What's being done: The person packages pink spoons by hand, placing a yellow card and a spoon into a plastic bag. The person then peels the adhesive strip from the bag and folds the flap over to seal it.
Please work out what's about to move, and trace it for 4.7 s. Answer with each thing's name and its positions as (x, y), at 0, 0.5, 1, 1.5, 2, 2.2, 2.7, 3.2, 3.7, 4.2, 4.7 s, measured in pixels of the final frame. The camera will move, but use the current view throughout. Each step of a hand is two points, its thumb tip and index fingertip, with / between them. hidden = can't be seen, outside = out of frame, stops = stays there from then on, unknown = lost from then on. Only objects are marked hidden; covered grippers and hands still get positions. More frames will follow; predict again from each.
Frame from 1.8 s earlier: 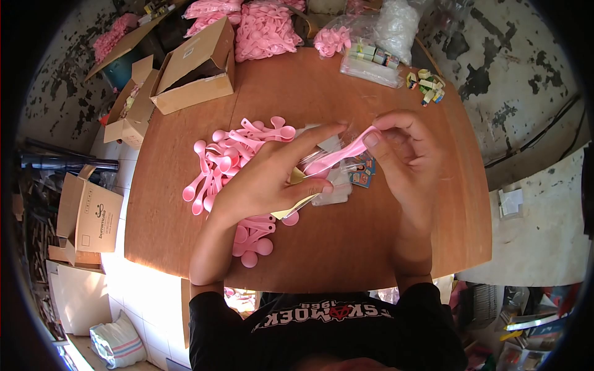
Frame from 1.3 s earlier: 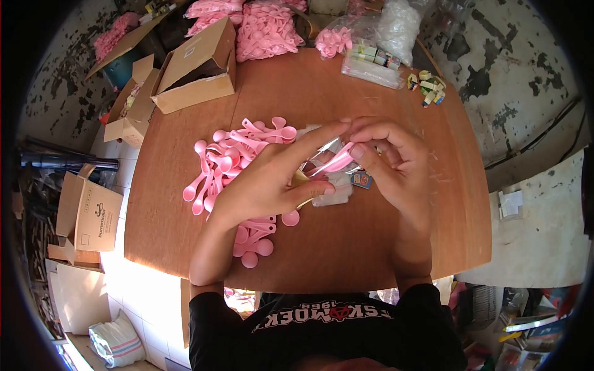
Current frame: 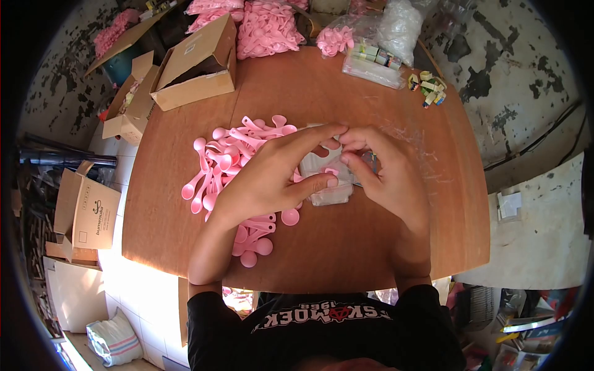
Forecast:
pink plastic spoon: (330, 174) (328, 172) (331, 183) (327, 181) (325, 178) (320, 174) (317, 175) (323, 188) (329, 201) (327, 203) (313, 209)
clear plastic bag: (326, 171) (325, 178) (328, 186) (327, 185) (323, 183) (318, 181) (311, 185) (321, 194) (330, 204) (332, 203) (322, 208)
yellow card: (320, 181) (323, 188) (322, 197) (322, 196) (320, 194) (314, 194) (306, 200) (311, 210) (317, 220) (320, 219) (307, 225)
thin clear adhesive backing strip: hidden hidden hidden hidden (340, 152) (341, 146) (345, 155) (348, 165) (352, 174) (386, 176) (485, 290)
left hand: (331, 183)/(339, 126) (318, 161)/(326, 150) (329, 170)/(338, 156) (327, 168)/(335, 158) (325, 163)/(334, 154) (320, 154)/(328, 146) (317, 152)/(325, 142) (324, 174)/(332, 159) (333, 185)/(345, 173) (324, 189)/(335, 179) (312, 191)/(326, 178)
right hand: (348, 155)/(348, 138) (352, 154)/(353, 147) (352, 155)/(356, 150) (351, 157)/(353, 151) (352, 155)/(355, 147) (353, 147)/(359, 134) (344, 161)/(347, 147) (343, 163)/(345, 158) (362, 169)/(372, 171) (409, 166)/(416, 161) (498, 294)/(502, 289)

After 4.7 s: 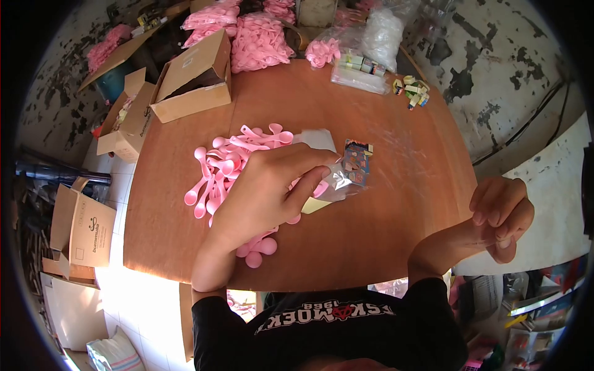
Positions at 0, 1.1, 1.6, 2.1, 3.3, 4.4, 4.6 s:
pink plastic spoon: (319, 189) (379, 202) (335, 242) (318, 249) (324, 221) (315, 231) (289, 269)
clear plastic bag: (327, 188) (376, 207) (343, 255) (330, 261) (334, 234) (328, 246) (302, 284)
yellow card: (315, 204) (375, 218) (340, 264) (329, 271) (334, 245) (329, 258) (301, 295)
left hand: (317, 174)/(329, 161) (353, 211)/(351, 163) (337, 248)/(338, 228) (322, 253)/(322, 240) (317, 216)/(320, 198) (318, 242)/(317, 223) (292, 280)/(290, 262)
right hand: (496, 242)/(498, 238) (399, 189)/(398, 182) (357, 242)/(356, 236) (346, 245)/(342, 237) (352, 208)/(346, 204) (339, 237)/(337, 222) (339, 241)/(335, 221)

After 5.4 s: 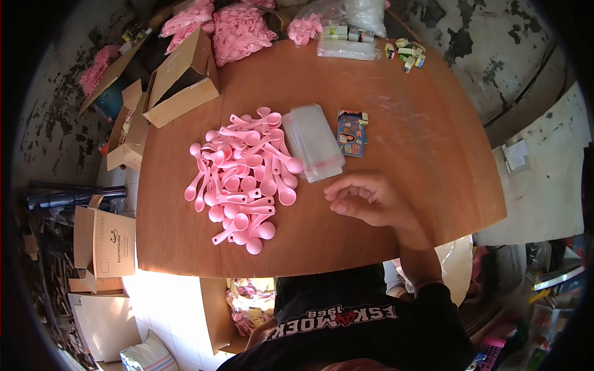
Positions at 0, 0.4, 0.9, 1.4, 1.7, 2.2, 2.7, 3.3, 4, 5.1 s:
clear plastic bag: (314, 142) (314, 142) (314, 142) (314, 142) (314, 142) (314, 142) (314, 142) (310, 143) (306, 191) (283, 192)
left hand: (282, 321)/(277, 317) (279, 311)/(274, 308) (277, 305)/(273, 304) (283, 314)/(279, 313) (284, 328)/(282, 327) (284, 335)/(282, 336) (288, 329)/(287, 330) (276, 308)/(277, 303) (297, 214)/(300, 205) (274, 194)/(280, 185)
right hand: (336, 209)/(329, 194) (335, 206)/(328, 192) (338, 197)/(330, 186) (333, 202)/(328, 194) (331, 198)/(326, 192) (333, 194)/(329, 188) (331, 190)/(328, 183) (321, 182)/(325, 156) (317, 204)/(309, 191) (360, 155)/(356, 141)

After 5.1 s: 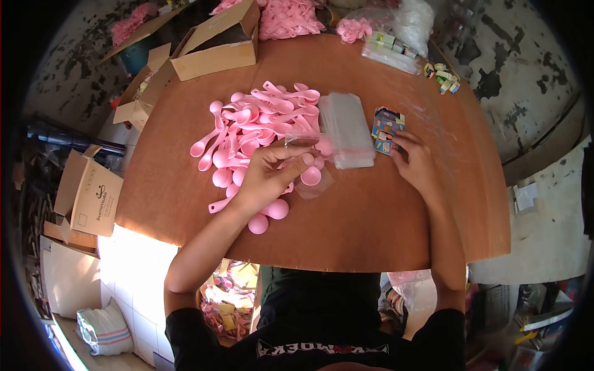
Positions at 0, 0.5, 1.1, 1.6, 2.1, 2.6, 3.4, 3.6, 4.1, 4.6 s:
clear plastic bag: (311, 167) (302, 163) (306, 181) (304, 182) (310, 193) (293, 161) (300, 163) (306, 168) (313, 169) (332, 192)
yellow card: (386, 137) (412, 135) (345, 135) (314, 163) (291, 214) (278, 182) (285, 187) (292, 191) (307, 188) (325, 223)
pink plastic spoon: hidden hidden hidden hidden hidden (306, 95) (366, 70) (342, 95) (332, 142) (342, 198)
left hand: (309, 158)/(317, 152) (305, 155)/(314, 151) (313, 169)/(322, 162) (315, 172)/(321, 166) (323, 190)/(330, 166) (303, 162)/(292, 123) (310, 165)/(296, 122) (320, 175)/(311, 132) (309, 155)/(321, 143) (327, 186)/(336, 155)
right hand: (395, 153)/(394, 138) (409, 141)/(408, 127) (363, 138)/(361, 133) (347, 149)/(347, 139) (332, 204)/(323, 190) (306, 114)/(292, 96) (370, 64)/(408, 36) (349, 89)/(382, 49) (334, 136)/(340, 107) (350, 170)/(356, 157)

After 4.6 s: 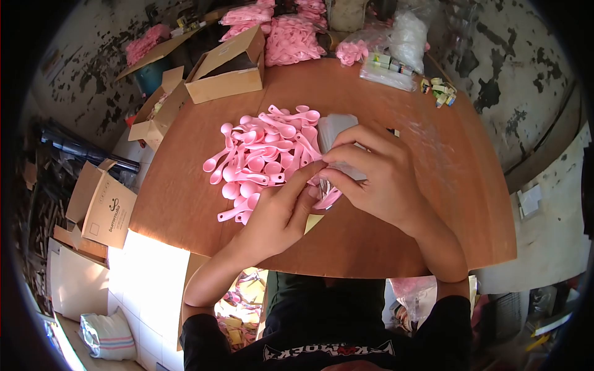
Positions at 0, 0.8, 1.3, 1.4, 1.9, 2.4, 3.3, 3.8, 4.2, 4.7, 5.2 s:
clear plastic bag: (321, 197) (325, 231) (340, 214) (350, 211) (337, 197) (346, 216) (359, 200) (341, 224) (341, 224) (344, 236) (342, 236)
yellow card: (313, 221) (323, 258) (330, 239) (341, 240) (337, 235) (334, 230) (360, 210) (340, 237) (341, 238) (343, 247) (341, 247)
pink plastic spoon: (327, 199) (333, 235) (346, 221) (356, 220) (341, 201) (350, 223) (368, 205) (350, 219) (349, 213) (352, 219) (349, 220)
thin clear adhesive backing strip: hidden (449, 190) (415, 162) hidden hidden hidden hidden hidden hidden hidden hidden
left hand: (314, 189)/(321, 163) (301, 233)/(304, 202) (317, 213)/(317, 183) (329, 216)/(324, 180) (335, 217)/(296, 156) (351, 239)/(340, 191) (358, 238)/(330, 175) (333, 217)/(333, 208) (326, 209)/(328, 201) (322, 217)/(328, 207) (325, 225)/(326, 212)
right hand: (330, 173)/(334, 162) (466, 167)/(468, 161) (413, 165)/(412, 151) (385, 201)/(385, 152) (357, 182)/(359, 125) (432, 209)/(419, 126) (377, 202)/(374, 191) (358, 212)/(350, 202) (358, 205)/(351, 197) (367, 214)/(359, 211) (362, 225)/(356, 216)

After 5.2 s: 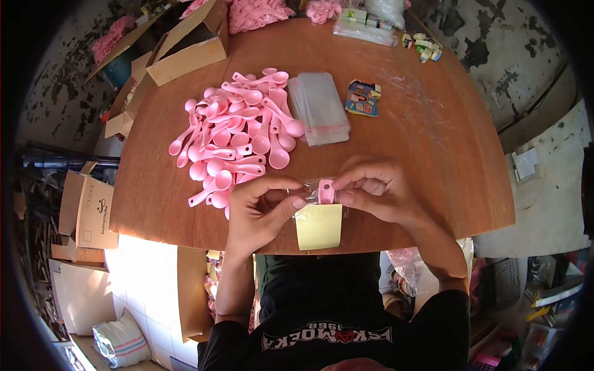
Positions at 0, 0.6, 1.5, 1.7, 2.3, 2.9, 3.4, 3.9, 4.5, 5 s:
yellow card: (318, 226) (226, 300) hidden hidden hidden hidden hidden hidden hidden hidden
clear plastic bag: (319, 108) (319, 108) (308, 165) (284, 158) (272, 143) (284, 168) (285, 176) (283, 175) (284, 167) (283, 169)
yellow card: hidden hidden (379, 87) (379, 87) (357, 91) (265, 102) (275, 121) (275, 125) (264, 157) (262, 172)
left hand: (298, 202)/(298, 186) (238, 290)/(242, 279) (308, 163)/(322, 147) (292, 158)/(300, 146) (260, 127)/(271, 124) (280, 143)/(285, 138) (293, 158)/(295, 152) (287, 151)/(291, 143) (286, 151)/(288, 144) (290, 157)/(292, 136)
right hand: (342, 198)/(334, 188) (332, 164)/(325, 142) (336, 177)/(326, 168) (358, 121)/(356, 105) (385, 95)/(384, 87) (316, 82)/(313, 75) (310, 103)/(307, 96) (307, 102)/(305, 95) (289, 145)/(279, 133) (294, 168)/(278, 149)

